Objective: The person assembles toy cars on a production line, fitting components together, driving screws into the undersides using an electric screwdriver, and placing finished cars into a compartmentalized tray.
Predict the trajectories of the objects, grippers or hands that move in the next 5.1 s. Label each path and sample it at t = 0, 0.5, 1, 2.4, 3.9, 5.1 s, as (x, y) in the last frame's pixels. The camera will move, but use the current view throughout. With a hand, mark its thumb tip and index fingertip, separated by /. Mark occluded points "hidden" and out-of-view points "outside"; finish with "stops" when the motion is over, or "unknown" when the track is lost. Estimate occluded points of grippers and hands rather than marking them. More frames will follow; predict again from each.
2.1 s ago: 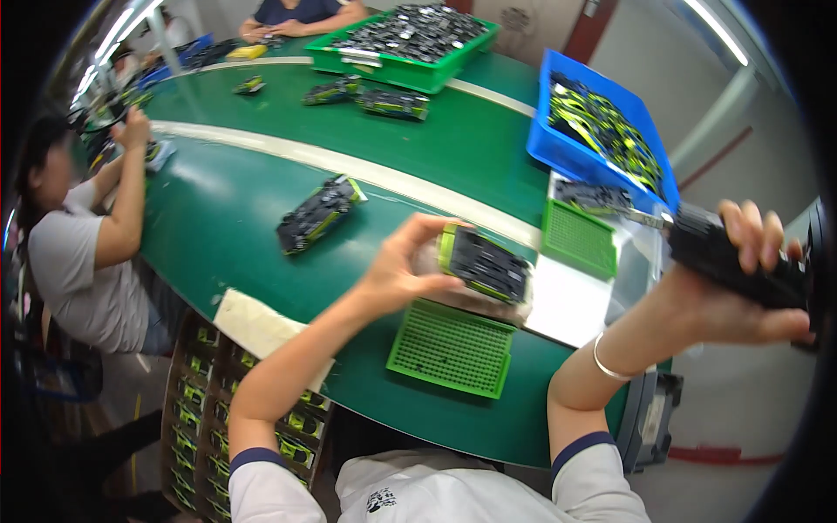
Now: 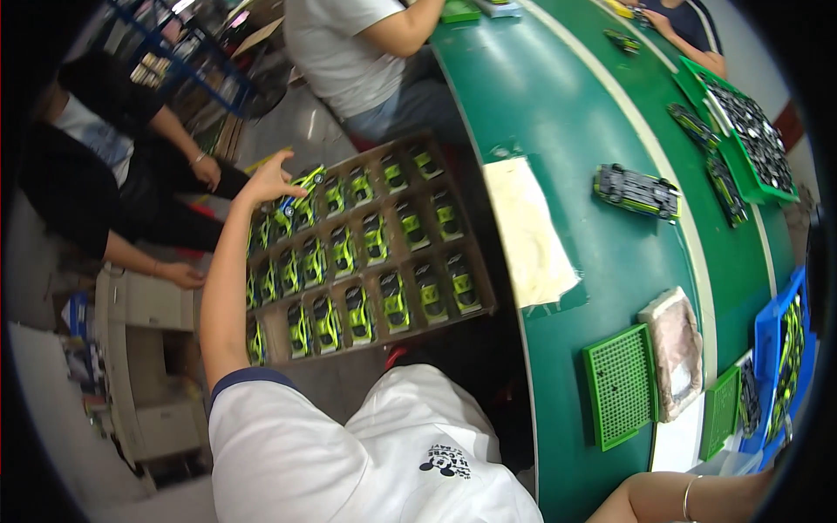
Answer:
black electric screwdriver: hidden hidden hidden (746, 442) (802, 354) hidden
lime green toy car: (299, 192) (260, 344) hidden hidden hidden hidden
lime green toy car: (637, 192) (637, 192) (637, 192) (672, 338) stops
left hand: (302, 197)/(291, 155) (270, 339)/(242, 322) (436, 149)/(429, 126) (646, 335)/(685, 312) (665, 309)/(679, 308) (675, 330)/(710, 310)

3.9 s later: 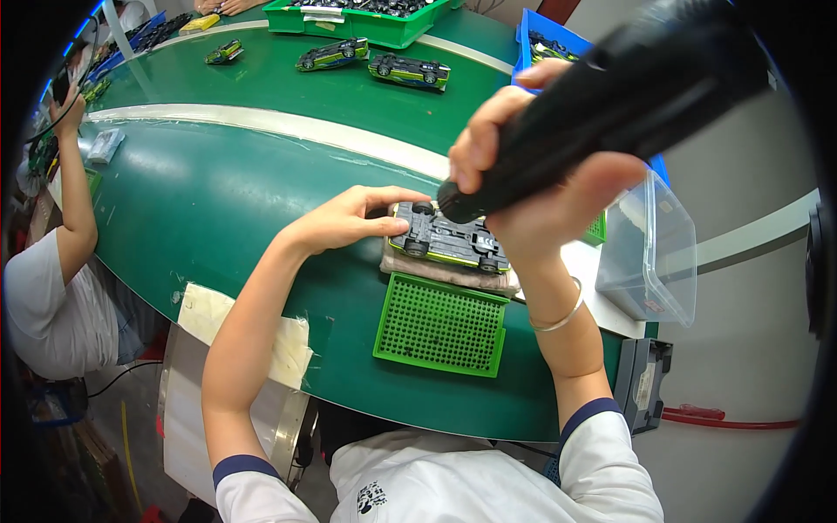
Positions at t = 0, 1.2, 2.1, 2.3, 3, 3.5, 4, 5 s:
black electric screwdriver: (608, 111) (666, 143) (630, 115) (546, 82) (476, 84) (564, 218) (537, 215) (634, 179)
left hand: (410, 228)/(428, 202) (437, 233)/(451, 174) (403, 211)/(418, 147) (408, 269)/(421, 200) (411, 268)/(419, 216) (411, 267)/(429, 204) unknown
right hand: (665, 185)/(508, 71) (755, 243)/(680, 76) (712, 192)/(542, 58) (539, 150)/(451, 93) (462, 149)/(408, 112) (631, 335)/(499, 206) (554, 302)/(455, 219) (642, 242)/(575, 168)

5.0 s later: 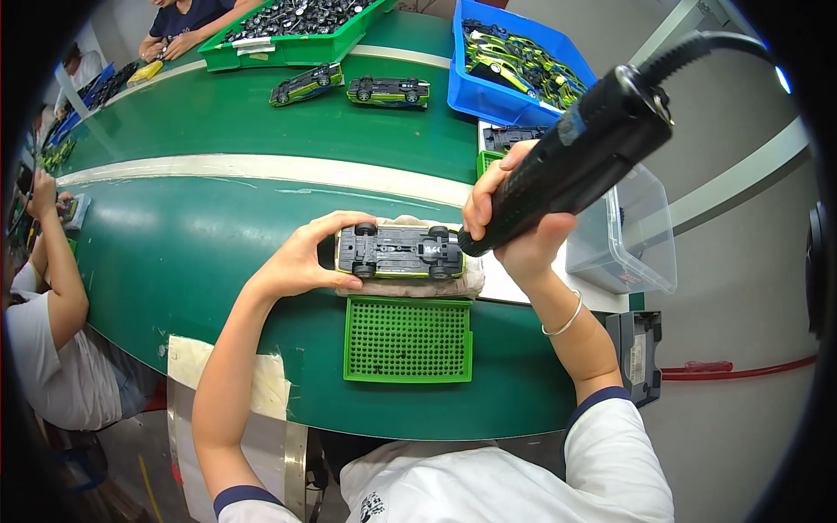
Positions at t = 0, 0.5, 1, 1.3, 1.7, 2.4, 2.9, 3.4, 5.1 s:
black electric screwdriver: (569, 160) (625, 195) (632, 185) (629, 188) (625, 189) (564, 138) (558, 147) (690, 193) hidden
lime green toy car: (400, 251) (401, 248) (401, 248) (401, 248) (401, 248) (412, 251) (412, 254) (395, 246) (117, 352)
left hand: (360, 292)/(372, 222) (452, 293)/(448, 257) (448, 289)/(439, 285) (439, 288)/(435, 282) (436, 291)/(437, 286) (415, 280)/(425, 245) (416, 282)/(425, 245) (341, 275)/(332, 221) (132, 361)/(93, 312)
right hand: (584, 230)/(507, 159) (692, 272)/(594, 159) (703, 239)/(612, 143) (697, 260)/(594, 153) (697, 264)/(582, 156) (578, 202)/(496, 148) (545, 207)/(482, 179) (756, 286)/(730, 150) unknown

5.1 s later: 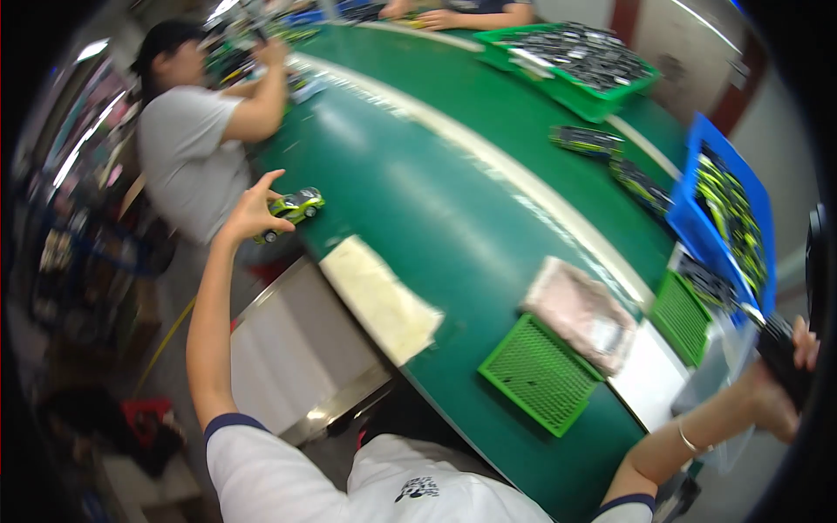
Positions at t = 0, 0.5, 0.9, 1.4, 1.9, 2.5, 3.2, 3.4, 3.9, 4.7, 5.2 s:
black electric screwdriver: hidden hidden hidden (788, 376) hidden (764, 363) (686, 370) (686, 370) (713, 280) (646, 199) (696, 304)
lime green toy car: (289, 213) (239, 248) (300, 233) (365, 186) (380, 181) stops
lime green toy car: (641, 187) (641, 187) (641, 187) (641, 187) (650, 199) (601, 311) (588, 308) (589, 307) (583, 307) (572, 304) (579, 302)
left hand: (293, 229)/(286, 170) (244, 262)/(225, 203) (311, 242)/(297, 176) (376, 203)/(354, 149) (619, 204)/(633, 182) (563, 317)/(584, 298) (550, 324)/(596, 259) (548, 319)/(593, 258) (544, 315)/(579, 272) (543, 318)/(566, 283) (548, 315)/(582, 273)

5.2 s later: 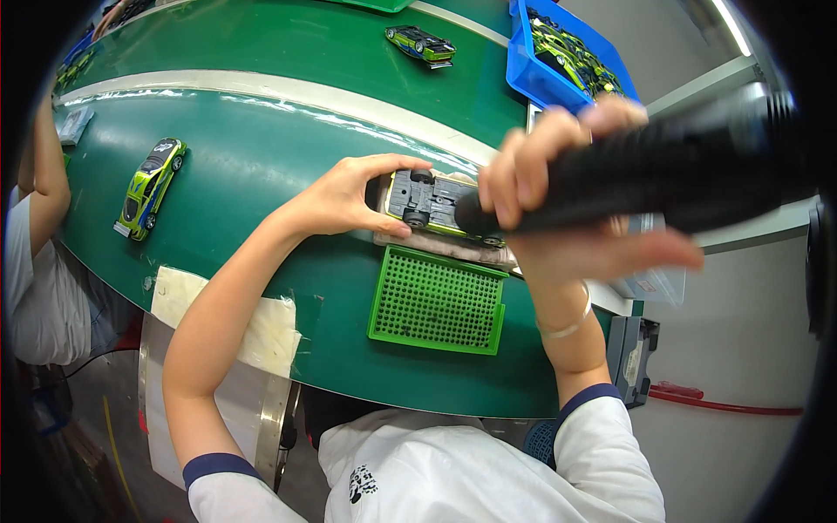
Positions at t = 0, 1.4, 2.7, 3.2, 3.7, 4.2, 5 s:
black electric screwdriver: (634, 173) (667, 174) (743, 245) (736, 227) (741, 236) stops
lime green toy car: (442, 207) (469, 208) (536, 197) (177, 90) (394, 102) (263, 76) (295, 80)
left hand: (409, 235)/(429, 169) (415, 234)/(454, 208) (490, 210)/(495, 135) (168, 113)/(190, 78) (377, 126)/(427, 54) (216, 110)/(248, 43) (267, 96)/(285, 63)
right hand: (695, 277)/(567, 110) (675, 238)/(601, 149) (769, 352)/(782, 254) (769, 330)/(776, 231) (778, 331)/(778, 235) (778, 340)/(781, 238) (778, 337)/(781, 223)

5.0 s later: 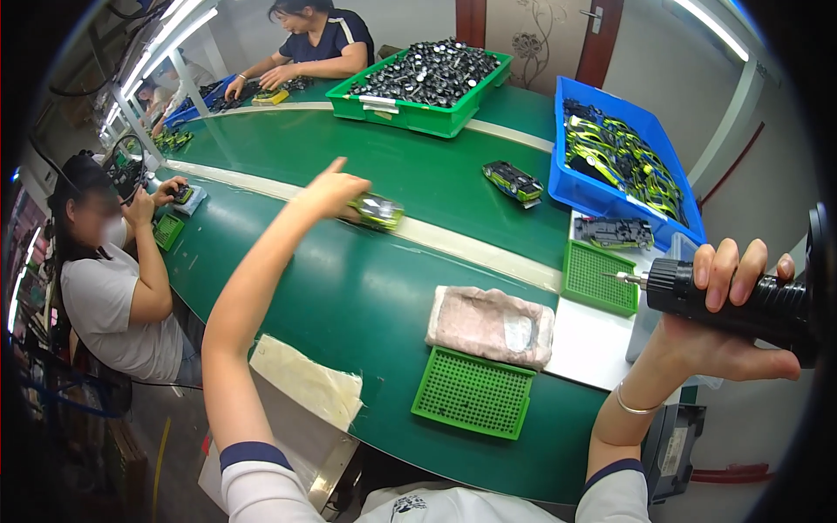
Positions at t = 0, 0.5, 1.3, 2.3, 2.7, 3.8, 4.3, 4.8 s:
black electric screwdriver: (730, 301) (749, 342) (758, 322) (643, 343) (608, 332) (483, 217) (479, 220) (598, 340)
lime green toy car: (370, 211) (405, 209) (287, 287) stops
lime green toy car: (513, 183) (513, 183) (516, 187) (488, 317) (489, 317) (483, 322) (486, 325) (488, 317)
left hand: (351, 219)/(363, 192) (387, 237)/(394, 208) (481, 192)/(505, 170) (479, 341)/(493, 312) (468, 351)/(489, 276) (447, 339)/(459, 290) (446, 341)/(459, 297) (445, 339)/(462, 288)

